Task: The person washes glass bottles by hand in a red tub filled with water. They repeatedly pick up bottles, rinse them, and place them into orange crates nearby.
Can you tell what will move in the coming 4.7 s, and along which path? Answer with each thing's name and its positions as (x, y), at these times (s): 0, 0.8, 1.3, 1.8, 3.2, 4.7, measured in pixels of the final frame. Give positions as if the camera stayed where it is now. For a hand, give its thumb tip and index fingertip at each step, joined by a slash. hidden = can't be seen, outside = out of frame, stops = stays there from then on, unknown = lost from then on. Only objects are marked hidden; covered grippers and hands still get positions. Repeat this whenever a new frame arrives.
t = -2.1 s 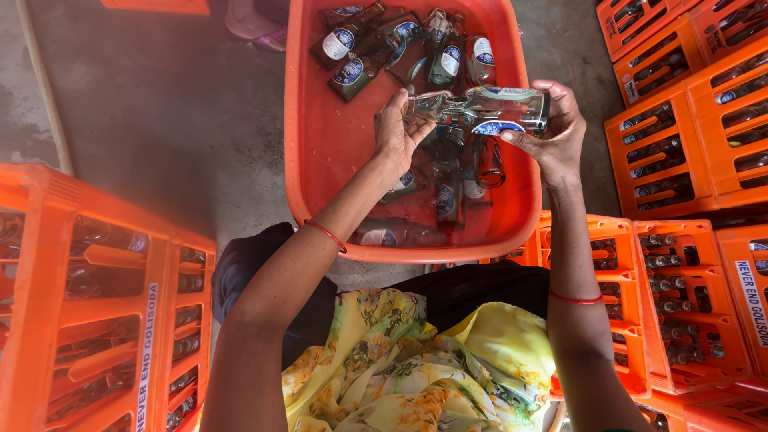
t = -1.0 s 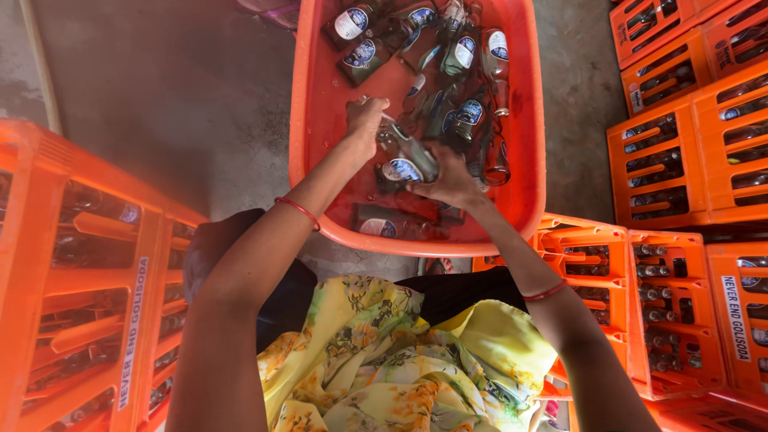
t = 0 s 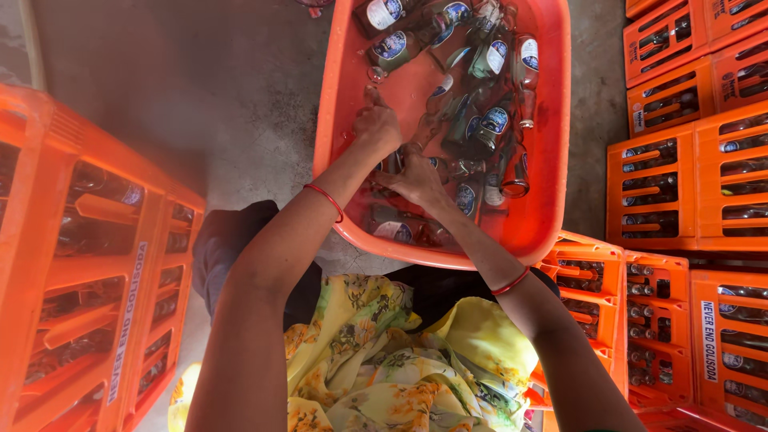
clear glass soda bottle with blue label: (386, 150) (379, 101) (467, 97) (489, 138) (524, 129) outside
left hand: (393, 135)/(365, 85) (385, 94)/(372, 70) (408, 128)/(397, 115) (433, 107)/(441, 105) (443, 111)/(444, 112) outside
right hand: (376, 180)/(395, 163) (358, 132)/(371, 109) (451, 155)/(474, 112) (503, 187)/(515, 141) (532, 147)/(597, 108) (455, 160)/(455, 138)

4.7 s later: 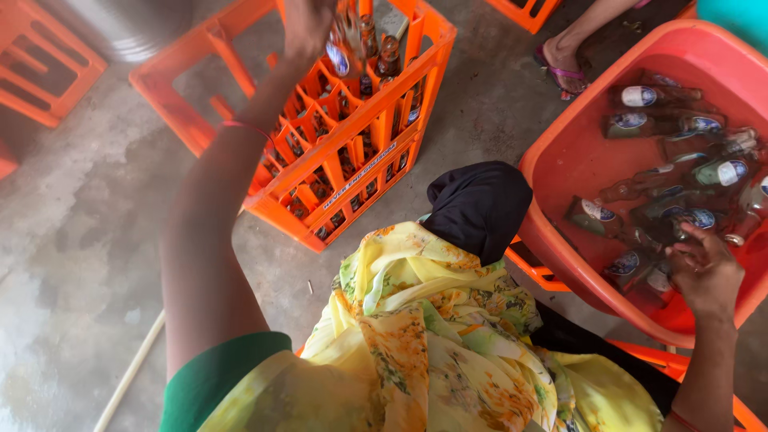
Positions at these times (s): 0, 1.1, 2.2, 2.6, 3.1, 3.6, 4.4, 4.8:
clear glass soda bottle with blue label: (343, 50) (436, 77) stops
glass soda bottle with blue and white label: (607, 224) (607, 224) outside outside outside (751, 245) outside outside
left hand: (338, 3)/(330, 2) (593, 234)/(600, 226) (693, 287)/(712, 257) (690, 267)/(694, 250) (700, 281)/(707, 270) (707, 276)/(718, 258) (763, 215)/outside outside/(762, 214)
right hand: (668, 256)/(683, 237) (651, 267)/(640, 262) outside outside outside (758, 226)/(765, 230) (670, 241)/(684, 225) (673, 241)/(718, 224)

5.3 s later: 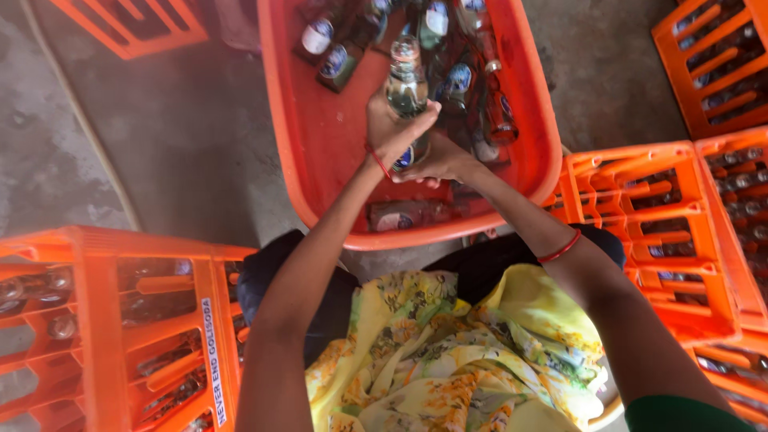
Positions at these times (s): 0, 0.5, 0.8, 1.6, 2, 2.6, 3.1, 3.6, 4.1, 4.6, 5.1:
glass soda bottle with blue and white label: (407, 102) (377, 150) (389, 150) (402, 136) (405, 157) (403, 131) (385, 136) (401, 168) (450, 79) (475, 93) (450, 66)
left hand: (438, 103)/(420, 89) (391, 132)/(372, 123) (399, 131)/(379, 118) (370, 97)/(371, 42) (380, 116)/(384, 50) (350, 62)/(325, 30) (331, 59)/(337, 37) (375, 171)/(375, 168) (390, 161)/(390, 137) (388, 156)/(387, 131) (444, 122)/(420, 98)
right hand: (398, 180)/(405, 160) (411, 147)/(410, 146) (389, 170)/(391, 109) (403, 170)/(402, 113) (406, 196)/(390, 143) (420, 157)/(410, 108) (401, 176)/(397, 119) (416, 185)/(411, 137) (441, 131)/(443, 69) (456, 124)/(466, 59) (453, 82)/(449, 40)

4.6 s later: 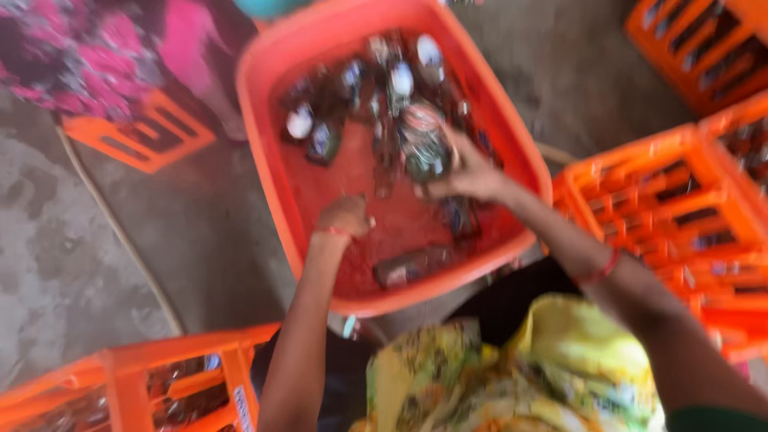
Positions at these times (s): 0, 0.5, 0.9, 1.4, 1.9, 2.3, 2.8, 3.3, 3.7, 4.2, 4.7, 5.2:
glass soda bottle with blue and white label: (424, 146) (396, 128) (408, 175) (407, 191) (404, 194) (406, 198) (412, 177) (413, 182) (416, 185) (415, 186) (421, 170) (417, 175)
left hand: (368, 214)/(364, 190) (406, 176)/(382, 157) (377, 174)/(375, 182) (325, 131)/(315, 123) (318, 134)/(318, 128) (307, 127)/(309, 121) (296, 127)/(301, 121) (281, 125)/(284, 119) (280, 126)/(284, 120) (278, 127)/(281, 121) (278, 126)/(283, 121) (283, 128)/(288, 121)
right hand: (414, 178)/(407, 120) (397, 145)/(388, 107) (389, 175)/(398, 149) (394, 205)/(387, 161) (394, 216)/(385, 161) (381, 189)/(381, 165) (395, 154)/(388, 162) (397, 159)/(390, 166) (397, 162)/(391, 168) (395, 163)/(392, 170) (406, 148)/(398, 153) (402, 154)/(396, 160)

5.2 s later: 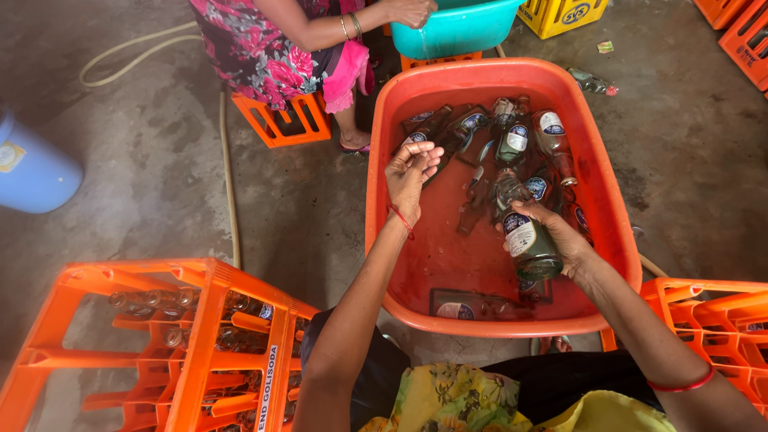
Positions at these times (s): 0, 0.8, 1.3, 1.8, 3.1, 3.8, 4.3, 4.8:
glass soda bottle with blue and white label: (524, 228) (520, 230) (520, 232) (518, 233) (431, 211) (475, 218) (482, 200) (491, 180)
left hand: (423, 151)/(430, 147) (421, 153)/(426, 149) (420, 155)/(426, 150) (426, 160)/(431, 156) (464, 214)/(460, 185) (480, 225)/(460, 215) (460, 169)/(464, 170) (443, 154)/(445, 164)
right hand: (519, 204)/(507, 209) (513, 207)/(503, 211) (513, 208)/(503, 213) (509, 211)/(502, 214) (507, 225)/(509, 224) (482, 232)/(485, 192) (504, 234)/(505, 187) (510, 213)/(523, 171)

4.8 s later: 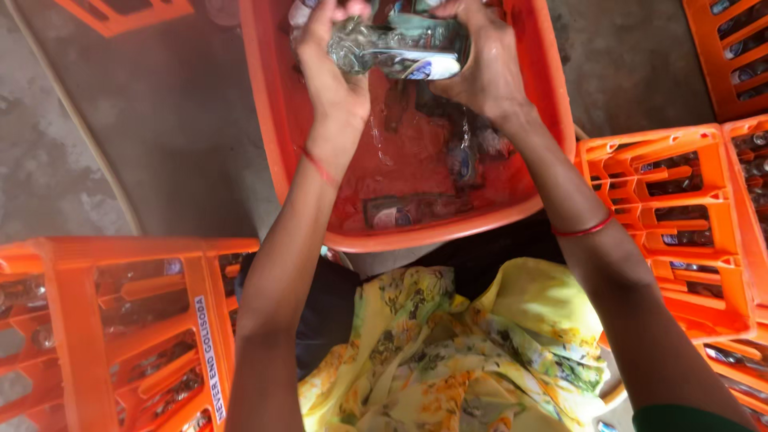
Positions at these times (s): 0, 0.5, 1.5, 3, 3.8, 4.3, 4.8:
glass soda bottle with blue and white label: (398, 48) (399, 17) (420, 27) (393, 72) (401, 95) (417, 78) (392, 47)
left hand: (323, 12)/(330, 30) outside outside/(384, 3) (344, 3)/(359, 27) (353, 10)/(360, 30) (353, 25)/(374, 42) outside/(316, 6)
right hand: (428, 93)/(441, 29) (439, 46)/(441, 17) outside/(474, 12) (447, 48)/(420, 70) (457, 50)/(428, 70) (465, 46)/(441, 55) (483, 46)/(452, 13)

